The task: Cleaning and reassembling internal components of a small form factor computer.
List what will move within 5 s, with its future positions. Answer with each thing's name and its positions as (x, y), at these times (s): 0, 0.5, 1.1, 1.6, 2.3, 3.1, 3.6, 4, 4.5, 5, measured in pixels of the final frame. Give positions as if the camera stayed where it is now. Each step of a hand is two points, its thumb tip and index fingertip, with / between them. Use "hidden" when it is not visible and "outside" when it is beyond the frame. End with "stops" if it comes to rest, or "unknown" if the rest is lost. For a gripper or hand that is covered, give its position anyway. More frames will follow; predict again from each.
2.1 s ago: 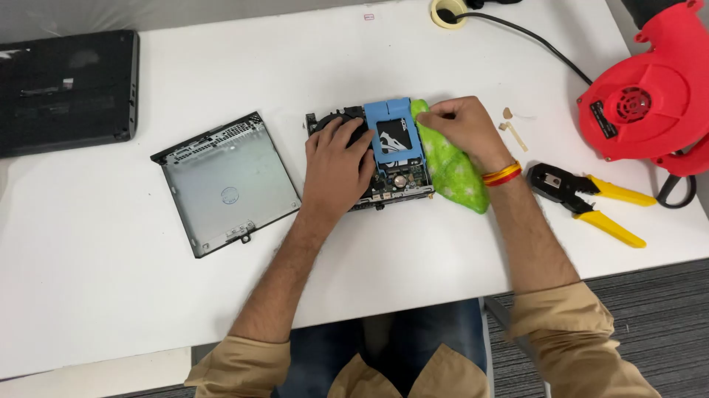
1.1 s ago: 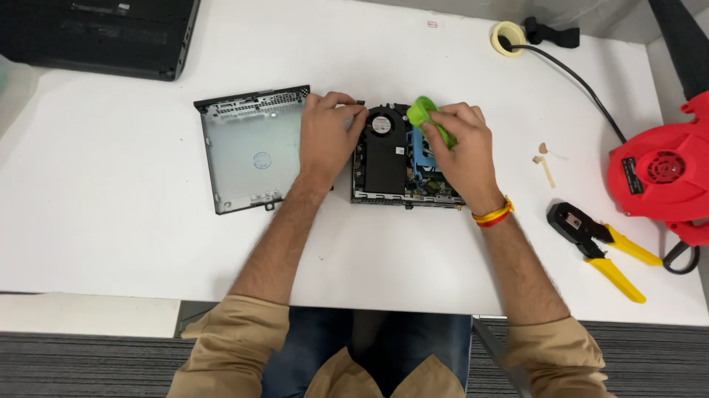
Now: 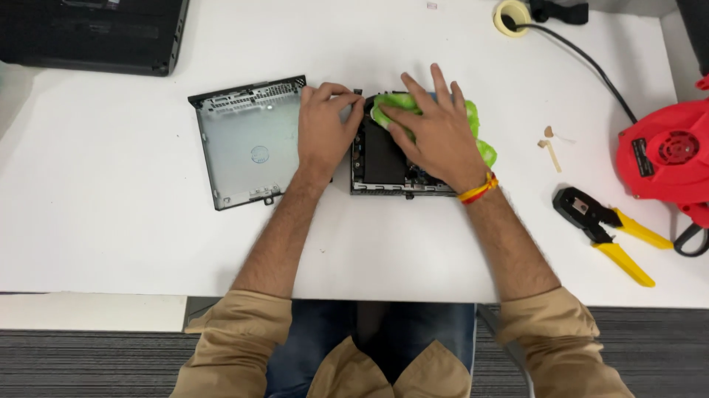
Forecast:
green cleaning cloth: (460, 124) (466, 127) (457, 121) (439, 96) (570, 110) stops
right hand: (390, 130)/(383, 110) (374, 139)/(369, 113) (384, 135)/(383, 114) (446, 79)/(443, 76) (431, 130)/(439, 118) (414, 172)/(415, 169) (418, 170)/(417, 161) (460, 174)/(466, 165) (460, 175)/(454, 174) (451, 173)/(443, 169)

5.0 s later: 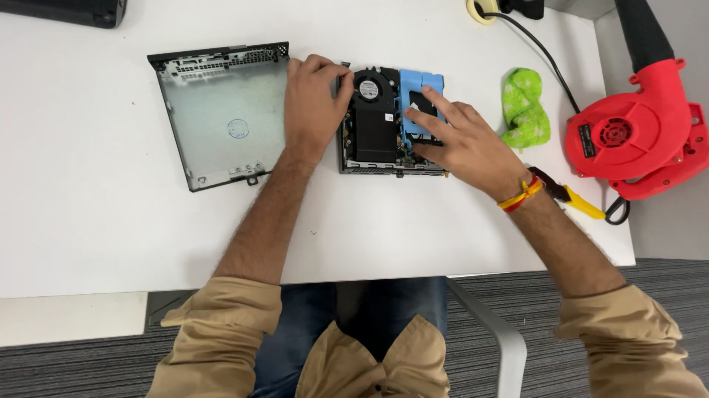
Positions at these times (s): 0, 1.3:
right hand: (428, 155)/(420, 150) (479, 135)/(478, 113)

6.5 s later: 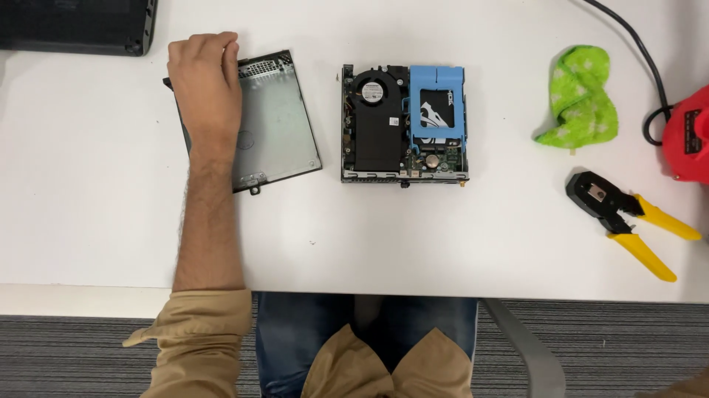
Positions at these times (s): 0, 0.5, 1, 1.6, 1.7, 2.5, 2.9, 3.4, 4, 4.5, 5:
green cleaning cloth: (580, 98) (580, 98) (580, 98) (580, 98) (580, 98) (580, 98) (571, 77) (655, 54) (580, 32) (638, 31) (481, 110)
small tan tape scrap: hidden hidden hidden (430, 154) (437, 157) (473, 145) (491, 139) (491, 139) (491, 139) (491, 139) hidden
left hand: (231, 48)/(233, 38) (279, 49)/(251, 64) (242, 32)/(250, 47) (421, 159)/(419, 152) (426, 163)/(422, 157) (347, 96)/(347, 92) (342, 98)/(343, 92) (347, 100)/(348, 93) (345, 99)/(346, 93) (343, 96)/(345, 91) (352, 105)/(350, 91)

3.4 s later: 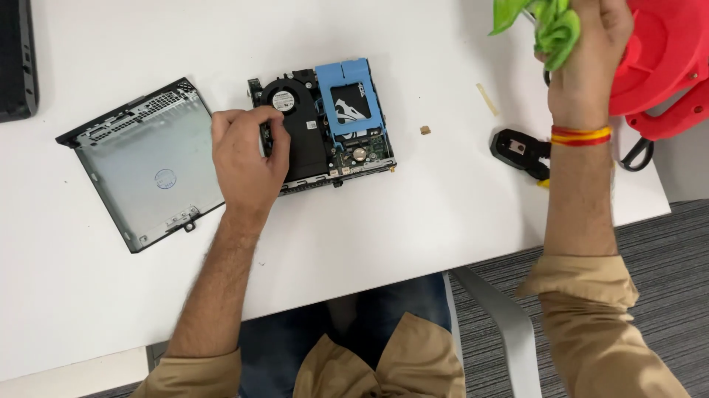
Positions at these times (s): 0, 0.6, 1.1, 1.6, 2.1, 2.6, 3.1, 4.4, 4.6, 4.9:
green cleaning cloth: (545, 24) (484, 15) (528, 6) (411, 103) (450, 57) outside (527, 24) (411, 169) (410, 172) (403, 173)
left hand: (278, 121)/(277, 115) (277, 121)/(275, 115) (274, 118)/(273, 113) (285, 125)/(278, 113) (281, 121)/(276, 110) (280, 122)/(275, 111) (277, 120)/(271, 107) (227, 135)/(194, 111) (217, 142)/(191, 112) (216, 140)/(192, 114)
right hand: (573, 0)/(561, 7) outside/(529, 2) (543, 7)/(538, 3) (400, 136)/(390, 112) (463, 64)/(463, 31) outside (565, 2)/outside (376, 119)/(376, 82) (372, 122)/(374, 84) (366, 127)/(365, 90)

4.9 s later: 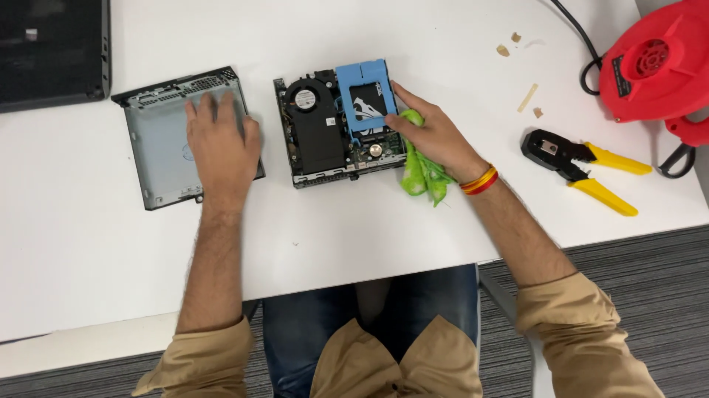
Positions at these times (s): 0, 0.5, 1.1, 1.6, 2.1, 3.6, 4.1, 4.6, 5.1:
green cleaning cloth: (421, 166) (439, 121) stops
metal computer case cover: (192, 139) (221, 187) stops
small metal piece: hidden hidden hidden hidden hidden hidden (477, 75) (528, 68) (527, 86)
left hand: (247, 119)/(228, 92) (298, 91)/(293, 63) (312, 105)/(304, 78) (314, 114)/(303, 87) (312, 112)/(304, 87) (312, 108)/(299, 87) (311, 112)/(304, 83) (315, 114)/(310, 87) (312, 112)/(307, 92)
right hand: (391, 117)/(393, 84) (409, 96)/(414, 80) (382, 161)/(376, 150) (372, 162)/(378, 154) (385, 164)/(376, 152) (384, 157)/(380, 148) (483, 75)/(483, 67) (534, 67)/(536, 61) (546, 67)/(546, 60)

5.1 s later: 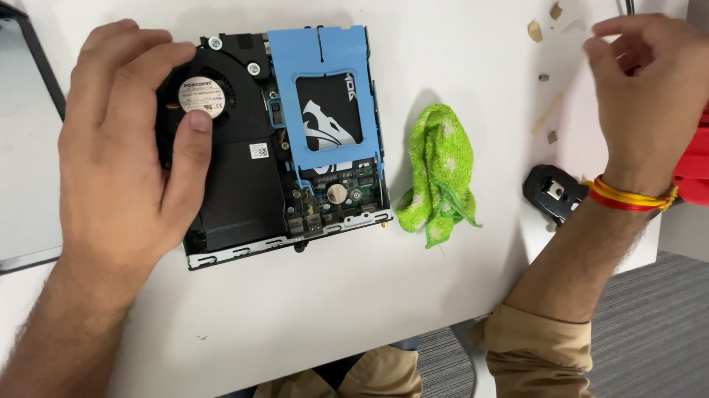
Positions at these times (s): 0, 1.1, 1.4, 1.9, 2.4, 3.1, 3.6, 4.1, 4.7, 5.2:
green cleaning cloth: (440, 174) (440, 174) (440, 174) (440, 174) (440, 174) (440, 174) (440, 174) (440, 174) (428, 201) (556, 207)
left hand: (197, 110)/(178, 65) (199, 123)/(156, 78) (201, 121)/(153, 76) (198, 124)/(163, 89) (192, 122)/(169, 101) (194, 126)/(143, 81) (196, 127)/(161, 95) (167, 135)/(130, 92) (176, 134)/(146, 96) (182, 125)/(169, 112)
right hand: (584, 66)/(588, 55) (345, 222)/(304, 210) (330, 223)/(300, 213) (331, 205)/(321, 192) (303, 226)/(290, 210) (325, 218)/(318, 211) (553, 129)/(562, 130) (599, 106)/(595, 96) (467, 174)/(481, 156) (513, 206)/(525, 210)

